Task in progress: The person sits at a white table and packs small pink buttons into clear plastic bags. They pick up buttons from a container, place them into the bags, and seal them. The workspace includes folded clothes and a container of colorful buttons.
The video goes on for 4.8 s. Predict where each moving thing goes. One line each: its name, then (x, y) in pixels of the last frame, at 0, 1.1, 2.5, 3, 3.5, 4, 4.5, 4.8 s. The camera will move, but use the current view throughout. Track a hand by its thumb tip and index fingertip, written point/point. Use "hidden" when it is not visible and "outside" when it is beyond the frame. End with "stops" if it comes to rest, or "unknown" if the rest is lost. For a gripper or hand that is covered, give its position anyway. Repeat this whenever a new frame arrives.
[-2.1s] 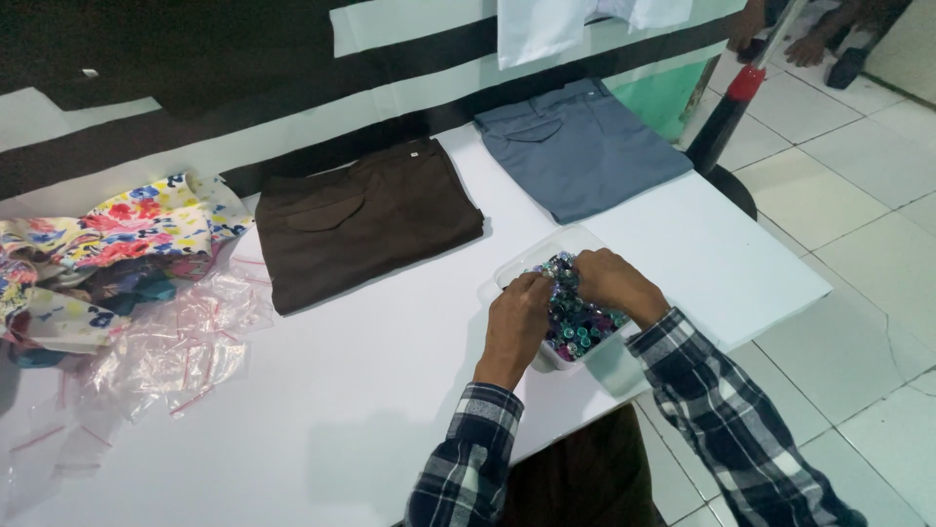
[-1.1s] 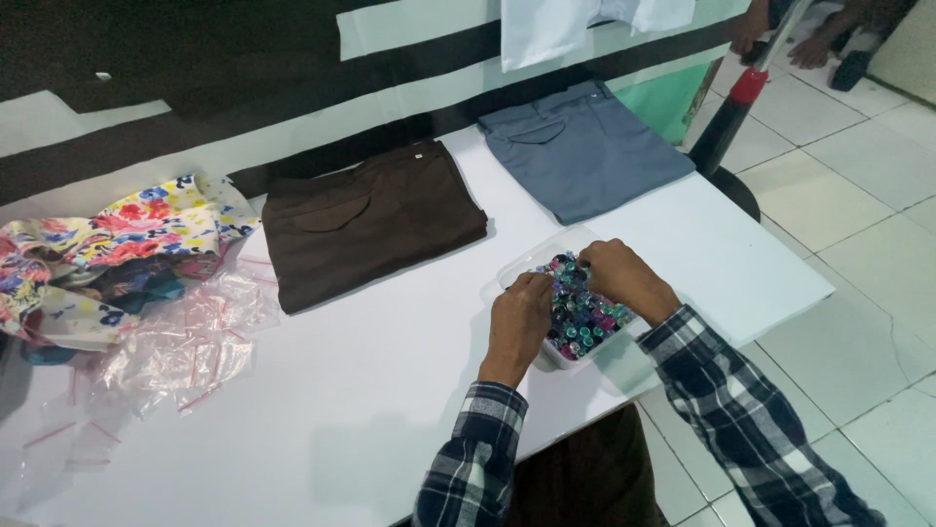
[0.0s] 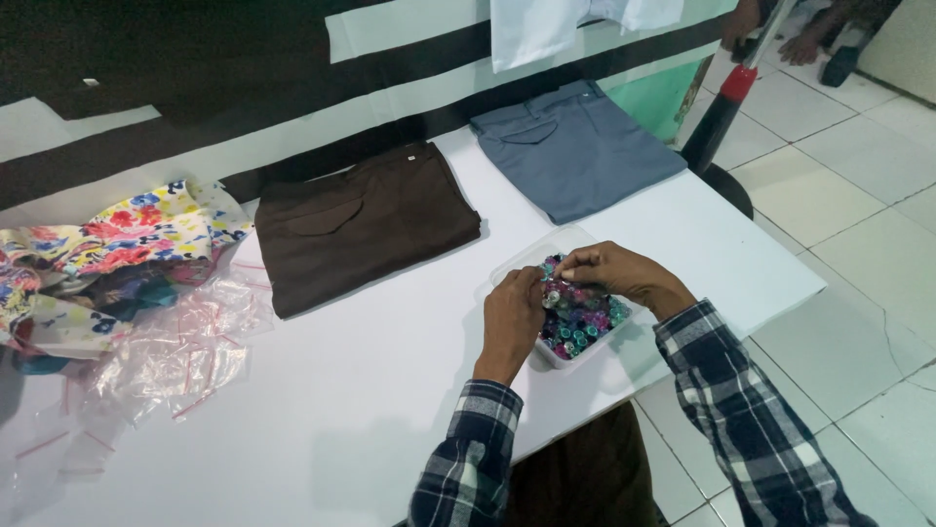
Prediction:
small pink button: hidden hidden (402, 328) (369, 353) stops
small pink button: hidden hidden (405, 326) (372, 352) (376, 350) stops
left hand: (537, 285)/(543, 275) (530, 281)/(539, 270) (404, 333)/(402, 323) (370, 357)/(368, 346) (370, 361)/(370, 349) (377, 363)/(367, 348) (453, 315)/(445, 306) (555, 279)/(566, 268)
right hand: (560, 277)/(553, 276) (559, 291)/(543, 280) (410, 327)/(402, 312) (378, 352)/(374, 343) (382, 353)/(376, 342) (381, 355)/(378, 338) (503, 291)/(500, 282) (598, 273)/(580, 266)

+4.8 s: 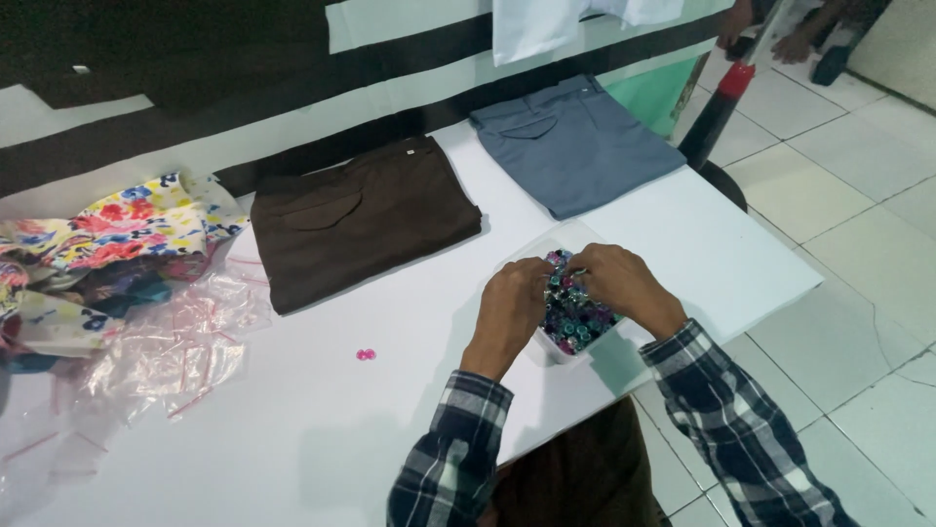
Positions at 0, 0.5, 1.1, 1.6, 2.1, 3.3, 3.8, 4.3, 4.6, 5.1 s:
small pink button: hidden hidden hidden hidden (544, 258) hidden (365, 369) stops
small pink button: hidden hidden hidden hidden (555, 254) (374, 359) (381, 363) stops
left hand: (541, 281)/(552, 271) (541, 294)/(547, 291) (532, 283)/(542, 268) (553, 256)/(549, 248) (548, 264)/(544, 248) (369, 369)/(359, 358) (374, 373)/(356, 358) (458, 319)/(452, 307) (544, 297)/(557, 286) (540, 293)/(548, 276)
right hand: (584, 275)/(566, 268) (592, 279)/(578, 276) (570, 269)/(561, 263) (555, 265)/(548, 246) (555, 267)/(551, 241) (376, 369)/(373, 361) (373, 369)/(373, 355) (567, 263)/(562, 259) (566, 272)/(568, 269) (563, 263)/(550, 262)

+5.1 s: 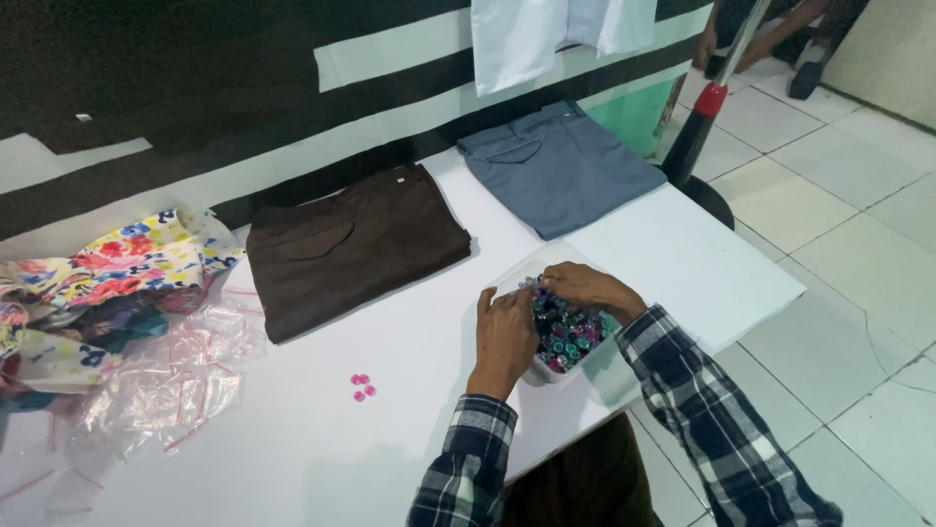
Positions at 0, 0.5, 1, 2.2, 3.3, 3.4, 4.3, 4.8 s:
left hand: (523, 312)/(531, 295) (533, 323)/(539, 315) (533, 326)/(536, 315) (565, 339)/(569, 331) (569, 317)/(572, 298) (570, 315)/(574, 298) (548, 306)/(564, 295) (551, 303)/(559, 289)
right hand: (545, 282)/(534, 282) (589, 320)/(571, 314) (546, 295)/(539, 285) (582, 311)/(579, 307) (581, 312)/(574, 296) (580, 309)/(573, 294) (593, 300)/(579, 298) (576, 304)/(568, 295)

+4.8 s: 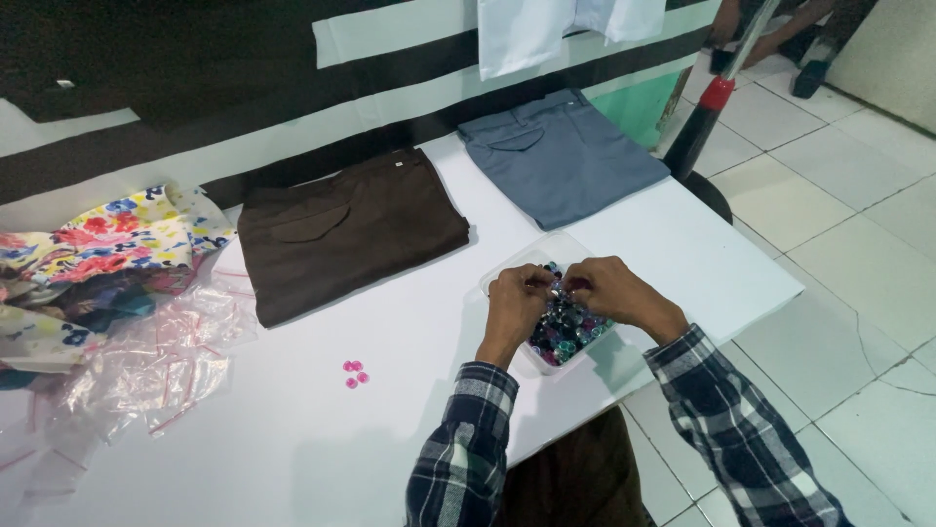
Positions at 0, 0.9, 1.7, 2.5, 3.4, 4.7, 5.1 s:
small pink button: hidden hidden (555, 267) (489, 303) (352, 392) stops
small pink button: hidden hidden (563, 267) (498, 300) (359, 387) stops
left hand: (547, 292)/(555, 278) (560, 288)/(560, 268) (554, 280)/(557, 257) (496, 308)/(494, 293) (358, 395)/(353, 389) stops
right hand: (571, 294)/(564, 285) (560, 278)/(555, 281) (568, 281)/(551, 255) (505, 307)/(497, 288) (368, 389)/(364, 380) (372, 390)/(370, 376) (368, 391)/(370, 373)

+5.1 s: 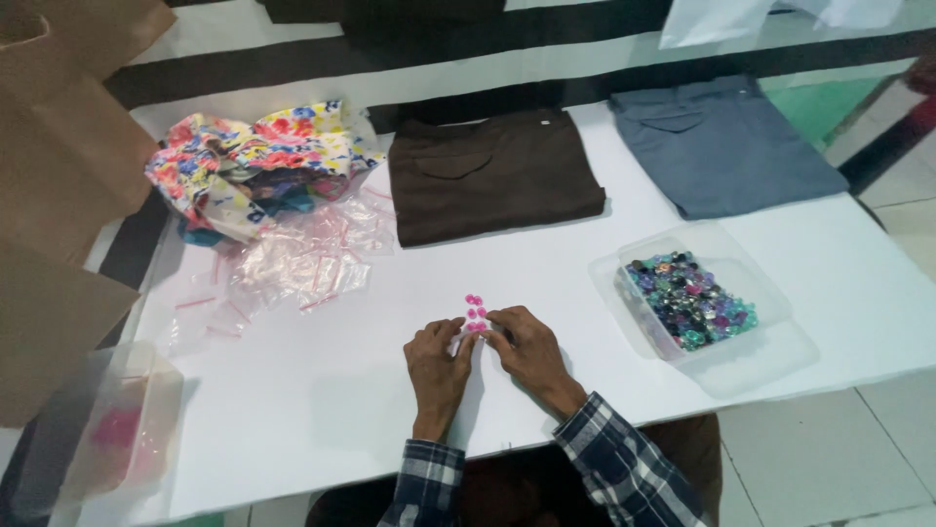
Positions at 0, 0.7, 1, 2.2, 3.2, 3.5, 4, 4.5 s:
left hand: (474, 334)/(464, 321) (677, 298)/(693, 296) (665, 301)/(673, 299) (673, 297)/(681, 287) (695, 281)/(696, 266) (687, 282)/(696, 267) (694, 281)/(702, 264) (690, 279)/(702, 263)
right hand: (484, 330)/(487, 314) (722, 297)/(701, 283) (710, 298)/(694, 287) (704, 291)/(689, 284) (708, 287)/(697, 264) (706, 287)/(698, 260) (715, 274)/(710, 255) (721, 275)/(715, 248)

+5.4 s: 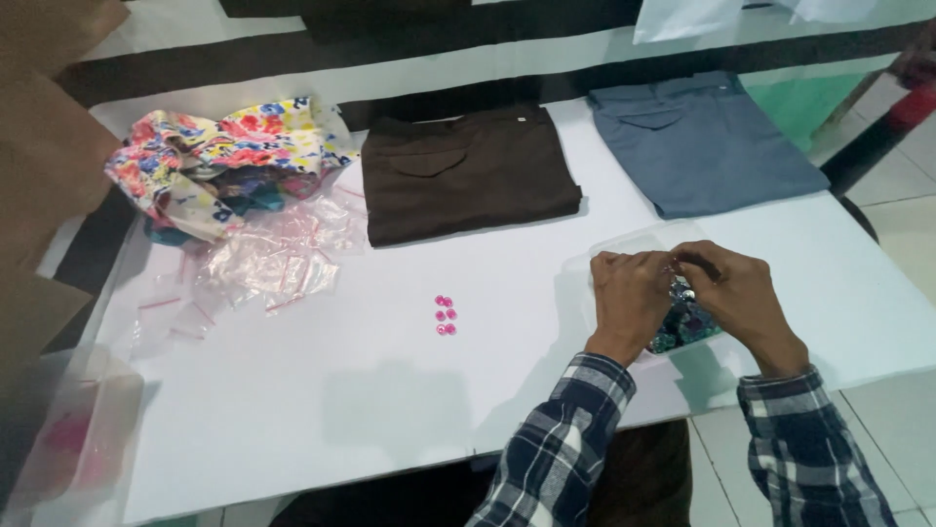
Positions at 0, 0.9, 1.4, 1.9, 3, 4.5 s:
small pink button: hidden (448, 349) (430, 343) (423, 339) (429, 341) hidden
small pink button: hidden (474, 340) (437, 340) (434, 340) (437, 341) hidden
left hand: (662, 269)/(674, 262) (449, 353)/(447, 345) (431, 348)/(426, 340) (424, 346)/(420, 334) (432, 348)/(427, 337) (316, 301)/(312, 295)
right hand: (684, 265)/(673, 254) (476, 345)/(474, 335) (437, 343)/(440, 333) (435, 345)/(439, 326) (437, 347)/(444, 330) (367, 304)/(369, 297)

